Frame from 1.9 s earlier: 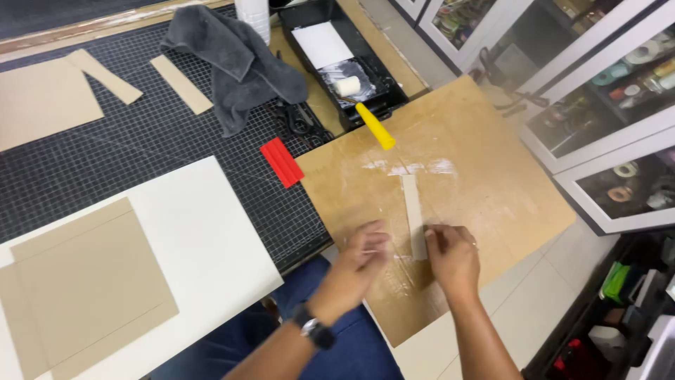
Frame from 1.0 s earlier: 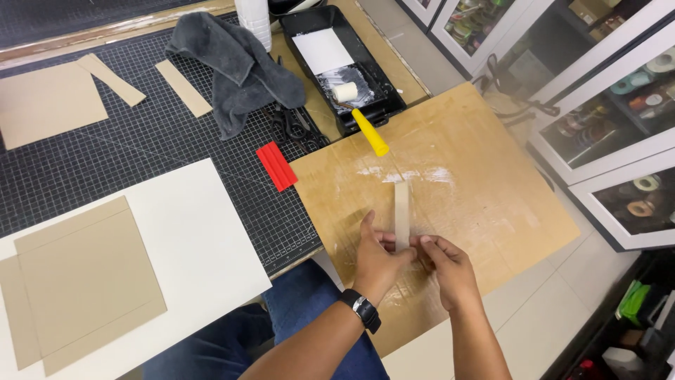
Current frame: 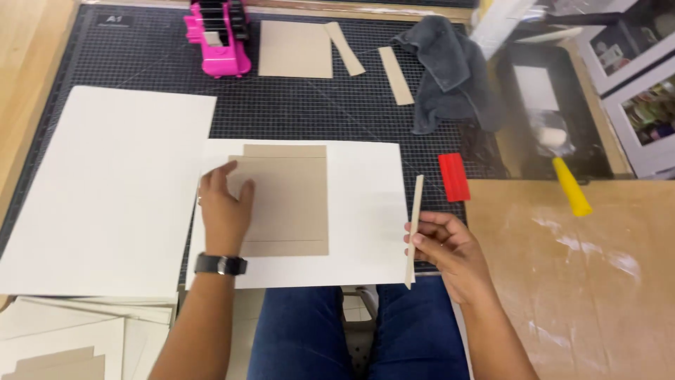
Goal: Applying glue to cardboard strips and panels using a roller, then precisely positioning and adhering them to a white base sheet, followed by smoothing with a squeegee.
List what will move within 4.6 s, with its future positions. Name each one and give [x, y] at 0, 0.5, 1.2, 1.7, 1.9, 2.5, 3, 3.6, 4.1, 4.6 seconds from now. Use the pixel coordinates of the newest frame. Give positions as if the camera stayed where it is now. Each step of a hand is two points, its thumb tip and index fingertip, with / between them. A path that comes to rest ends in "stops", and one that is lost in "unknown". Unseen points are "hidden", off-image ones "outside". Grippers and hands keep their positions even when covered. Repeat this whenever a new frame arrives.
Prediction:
narrow cardboard strip: [415, 231] [376, 219] [355, 193] stops
white sheet with glued cardboard panels: [303, 210] [316, 213] stops
left hand: [249, 184]/[233, 164] [268, 209]/[246, 186] [342, 188]/[340, 172] [340, 187]/[343, 171] [339, 186]/[342, 170] [339, 186]/[342, 170] [339, 187]/[342, 170] [338, 186]/[342, 171] [351, 195]/[345, 172] [349, 195]/[344, 172]
right hand: [414, 239]/[420, 215] [371, 226]/[379, 203] [350, 198]/[356, 179] [351, 199]/[356, 182] [351, 200]/[355, 182] [349, 198]/[356, 182] [352, 202]/[355, 182] [353, 203]/[355, 182] [355, 209]/[356, 172] [365, 195]/[370, 173]

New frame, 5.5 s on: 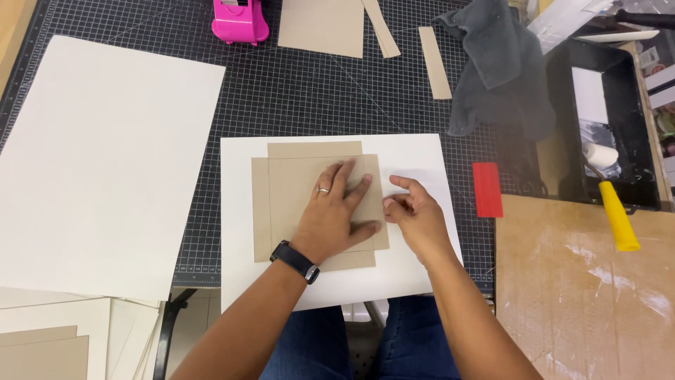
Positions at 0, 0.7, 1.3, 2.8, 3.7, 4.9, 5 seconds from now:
narrow cardboard strip: [377, 202] [377, 202] [377, 202] [377, 202] [388, 223] hidden hidden
white sheet with glued cardboard panels: [336, 217] [336, 217] [336, 217] [336, 217] [352, 226] [355, 178] [355, 178]
red plastic squeegee: [487, 190] [487, 190] [487, 190] [487, 190] [491, 182] [418, 235] [417, 208]
left hand: [378, 229]/[368, 180] [375, 231]/[377, 183] [377, 233]/[378, 186] [373, 232]/[371, 188] [343, 297]/[374, 277] [374, 204]/[363, 167] [374, 203]/[363, 166]
right hand: [387, 203]/[391, 180] [395, 179]/[377, 157] [470, 135]/[472, 119] [374, 183]/[364, 163] [477, 174]/[504, 163] [416, 238]/[403, 226] [416, 215]/[405, 203]

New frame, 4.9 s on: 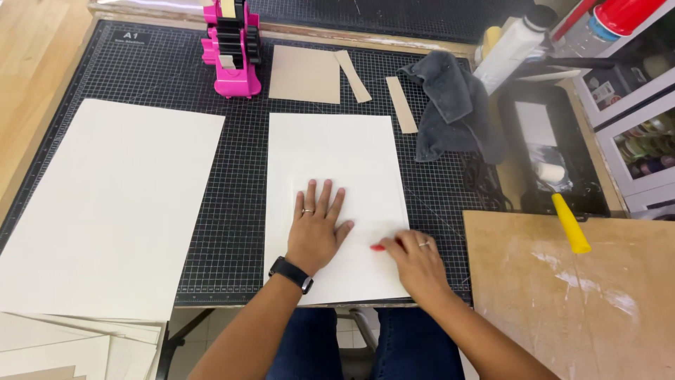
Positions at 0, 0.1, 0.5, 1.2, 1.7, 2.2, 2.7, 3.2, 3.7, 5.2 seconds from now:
red plastic squeegee: [391, 246] [389, 222] [367, 161] [345, 163] [325, 166] [310, 152] [323, 213] [327, 251] [311, 276] [375, 276]
left hand: [353, 222]/[343, 192] [353, 221]/[342, 191] [345, 217]/[334, 187] [324, 202]/[307, 174] [316, 202]/[297, 173] [306, 204]/[288, 176] [302, 203]/[289, 177] [303, 232]/[297, 204] [302, 234]/[298, 205] [362, 331]/[358, 290]
right hand: [395, 252]/[383, 243] [394, 232]/[384, 223] [375, 176]/[367, 168] [359, 179]/[348, 171] [336, 180]/[329, 174] [322, 168]/[316, 162] [332, 228]/[328, 221] [341, 258]/[333, 250] [325, 280]/[315, 274] [386, 278]/[367, 266]

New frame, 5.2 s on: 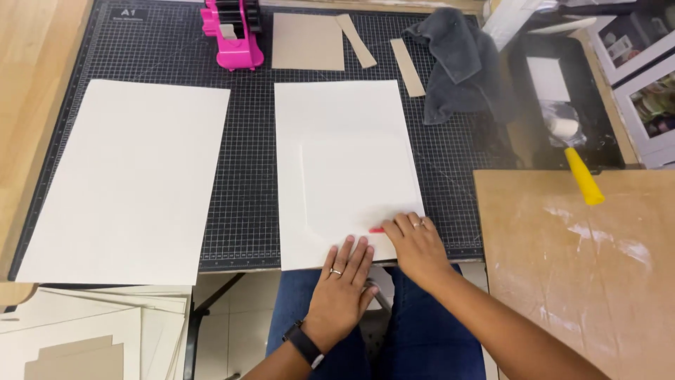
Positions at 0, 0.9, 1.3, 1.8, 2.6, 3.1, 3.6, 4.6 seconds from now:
red plastic squeegee: [389, 229] [366, 229] [348, 217] [338, 228] [335, 233] [390, 233] [396, 219] [371, 129]
left hand: [377, 287]/[372, 247] [366, 285]/[364, 250] [356, 287]/[356, 256] [348, 287]/[346, 258] [345, 288]/[343, 260] [343, 284]/[344, 257] [368, 221]/[362, 187] [374, 206]/[360, 182]
right hand: [399, 237]/[380, 226] [370, 234]/[360, 229] [350, 223]/[347, 220] [344, 239]/[337, 230] [339, 242]/[331, 232] [418, 253]/[382, 232] [399, 224]/[392, 219] [375, 132]/[369, 129]

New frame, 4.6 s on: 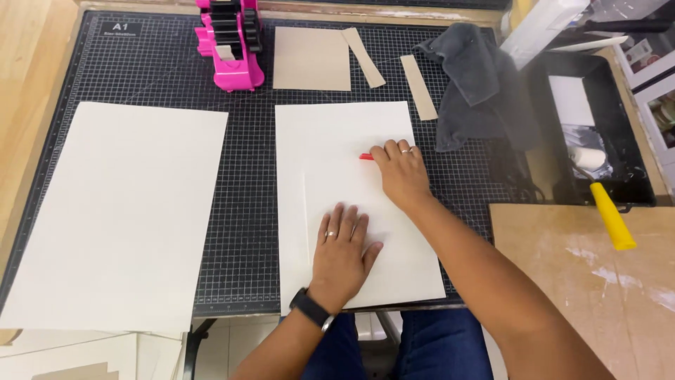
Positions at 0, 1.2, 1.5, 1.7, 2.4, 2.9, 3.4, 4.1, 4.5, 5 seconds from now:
red plastic squeegee: [379, 156] [354, 173] [346, 168] [340, 159] [331, 149] [408, 208] [392, 150] [317, 153] [393, 157] [406, 155]
left hand: [381, 245]/[365, 216] [377, 230]/[365, 205] [374, 229]/[362, 208] [375, 230]/[364, 210] [373, 228]/[362, 208] [370, 214]/[363, 195] [354, 209]/[345, 185] [354, 209]/[345, 188] [323, 216]/[315, 189] [305, 225]/[298, 199]
right hand: [383, 161]/[376, 156] [356, 182]/[351, 174] [344, 173]/[341, 169] [341, 166]/[336, 158] [334, 157]/[328, 149] [415, 214]/[408, 209] [394, 155]/[387, 147] [318, 161]/[311, 146] [395, 171]/[402, 160] [403, 164]/[413, 157]

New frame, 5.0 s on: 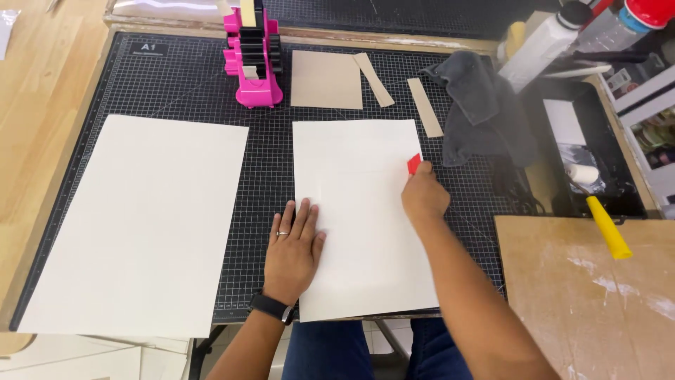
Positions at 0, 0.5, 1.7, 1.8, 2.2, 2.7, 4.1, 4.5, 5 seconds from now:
red plastic squeegee: [416, 170] [423, 169] [387, 170] [385, 178] [367, 189] [350, 170] [405, 240] [412, 252] [460, 236]
left hand: [323, 234]/[316, 209] [322, 234]/[315, 208] [326, 233]/[317, 207] [325, 234]/[317, 208] [326, 234]/[317, 209] [324, 233]/[316, 208] [339, 248]/[342, 225] [349, 256]/[348, 228] [350, 277]/[344, 244]
right hand: [413, 178]/[422, 172] [426, 180]/[434, 172] [394, 176]/[387, 168] [395, 183]/[385, 178] [376, 194]/[368, 190] [353, 175]/[350, 172] [415, 248]/[404, 240] [423, 260]/[414, 252] [461, 245]/[473, 220]

